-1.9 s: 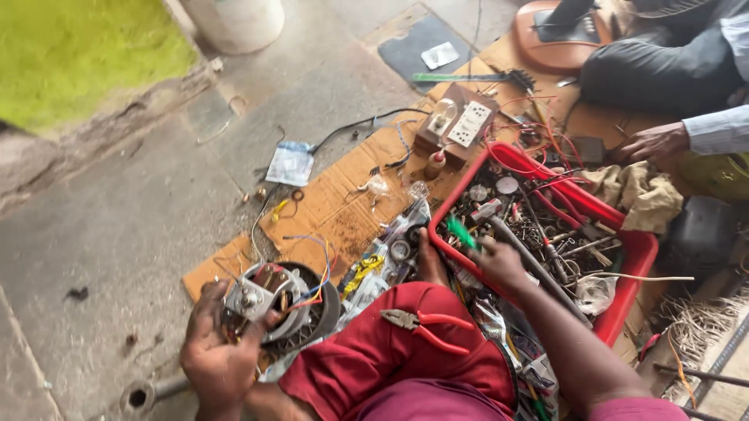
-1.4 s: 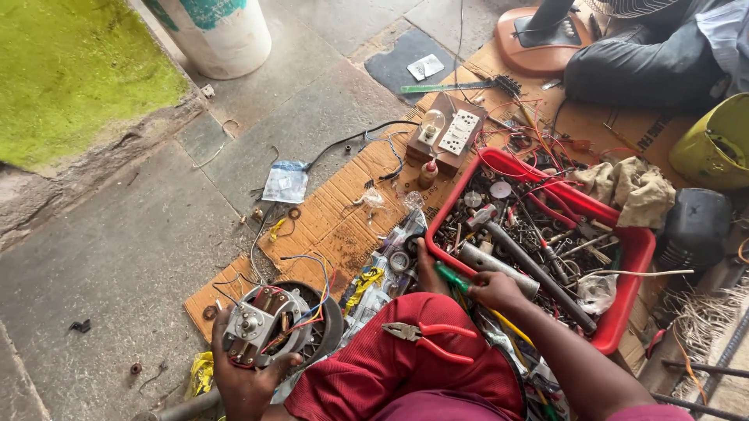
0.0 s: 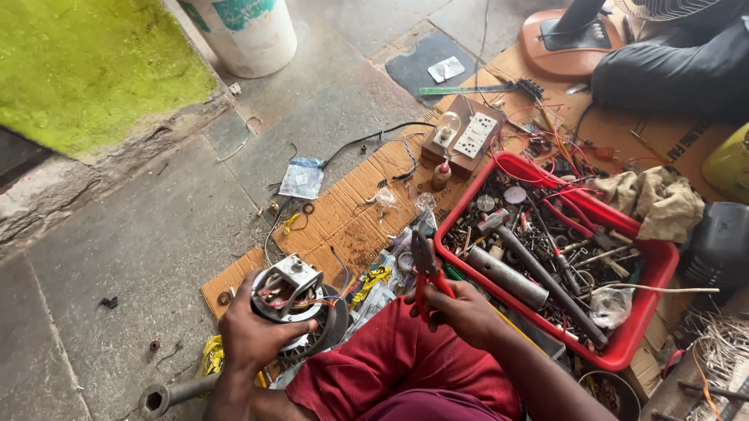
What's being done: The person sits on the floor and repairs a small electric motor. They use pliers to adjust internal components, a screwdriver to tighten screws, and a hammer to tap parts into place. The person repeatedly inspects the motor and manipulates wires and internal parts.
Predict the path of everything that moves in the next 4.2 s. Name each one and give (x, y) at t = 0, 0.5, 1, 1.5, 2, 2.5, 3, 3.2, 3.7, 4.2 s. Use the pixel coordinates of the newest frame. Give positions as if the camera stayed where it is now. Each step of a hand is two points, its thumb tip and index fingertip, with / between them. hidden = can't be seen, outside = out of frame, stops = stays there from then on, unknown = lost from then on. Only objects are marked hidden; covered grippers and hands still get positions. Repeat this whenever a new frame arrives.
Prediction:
small metal electric motor: (288, 292) (298, 293) (299, 295) (293, 298) (295, 298) (305, 296) stops
red-handled pliers: (427, 271) (418, 264) (371, 269) (346, 272) (345, 269) (357, 271) (385, 283) (395, 273) (380, 268) (370, 266)
left hand: (312, 323)/(258, 274) (320, 322)/(286, 274) (317, 327)/(262, 274) (312, 327)/(272, 276) (315, 327)/(270, 275) (316, 334)/(279, 270) stops
right hand: (425, 296)/(414, 306) (412, 288)/(405, 283) (378, 295)/(366, 289) (355, 284)/(344, 277) (352, 282)/(344, 275) (362, 291)/(359, 270) (382, 299)/(377, 297) (390, 296)/(386, 290) (384, 298)/(373, 284) (376, 295)/(372, 292)

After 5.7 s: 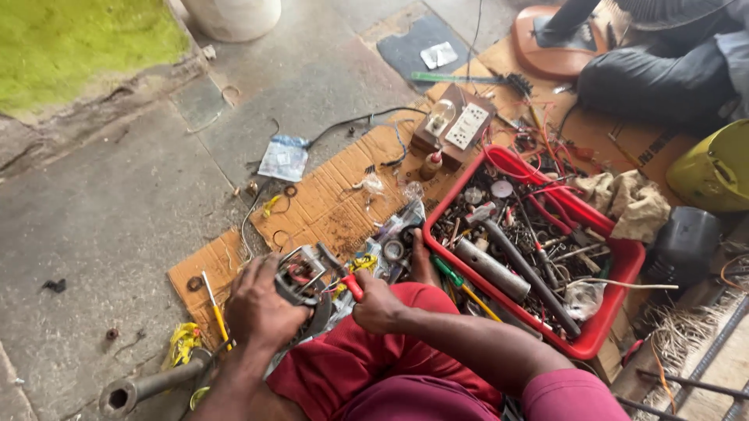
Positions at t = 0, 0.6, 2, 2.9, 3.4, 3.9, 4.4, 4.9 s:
small metal electric motor: (304, 278) (302, 284) (299, 281) (297, 281) (297, 282) (296, 286) (290, 293) (293, 288)
red-handled pliers: (344, 275) (349, 278) (367, 271) (365, 269) (363, 271) (366, 277) (364, 279) (372, 278)
left hand: (303, 305)/(271, 253) (300, 305)/(290, 258) (296, 305)/(285, 255) (296, 305)/(284, 256) (294, 306)/(283, 256) (287, 311)/(285, 259) (284, 326)/(270, 262) (277, 315)/(265, 264)
right hand: (362, 302)/(357, 287) (371, 312)/(360, 297) (356, 292)/(354, 270) (353, 292)/(353, 269) (344, 298)/(351, 265) (360, 306)/(349, 283) (359, 304)/(347, 288) (365, 304)/(351, 293)

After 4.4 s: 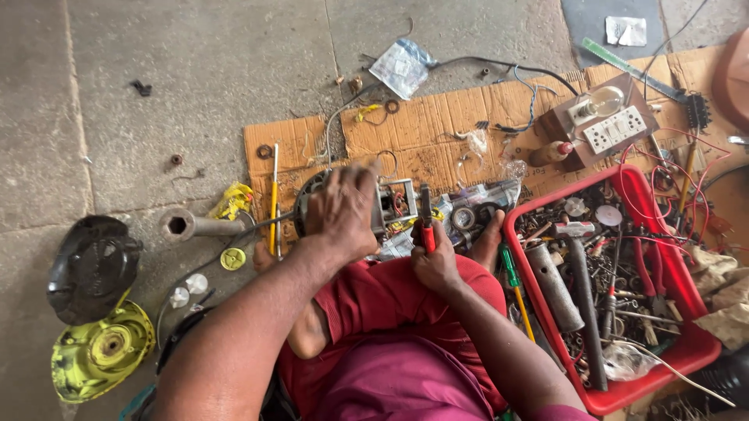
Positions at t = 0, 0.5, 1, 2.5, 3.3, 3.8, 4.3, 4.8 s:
small metal electric motor: (377, 207) (379, 202) (382, 197) (375, 185) (349, 180) (355, 175) stops
red-handled pliers: (426, 223) (434, 227) (441, 226) (448, 230) (456, 315) stops
left hand: (358, 234)/(372, 166) (353, 220)/(364, 165) (362, 220)/(364, 162) (368, 216)/(353, 145) (328, 184)/(336, 165) (337, 185)/(344, 165) (336, 187)/(347, 168) (341, 190)/(352, 170)
right hand: (423, 247)/(420, 227) (430, 250)/(421, 234) (431, 251)/(422, 235) (471, 269)/(465, 261) (453, 225)/(439, 222) (419, 203)/(409, 220) (420, 212)/(418, 202) (414, 209)/(414, 205)

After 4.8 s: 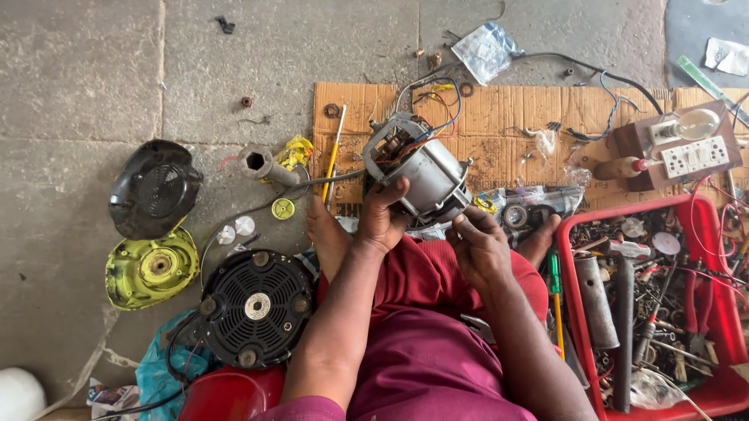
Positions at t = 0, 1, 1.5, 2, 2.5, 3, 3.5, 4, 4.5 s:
small metal electric motor: (417, 170) (418, 169) (414, 169) (415, 168) (410, 168) (409, 167) (411, 165) (407, 161) (358, 180)
left hand: (399, 185)/(409, 163) (403, 185)/(411, 162) (399, 184)/(408, 163) (398, 185)/(406, 163) (395, 182)/(404, 164) (394, 182)/(401, 162) (395, 180)/(404, 162) (397, 175)/(401, 154) (324, 189)/(348, 165)
right hand: (464, 216)/(464, 211) (474, 207)/(461, 220) (458, 220)/(463, 206) (466, 205)/(460, 223) (458, 215)/(461, 203) (464, 206)/(456, 219) (473, 203)/(458, 213) (460, 213)/(464, 204) (508, 219)/(505, 220)

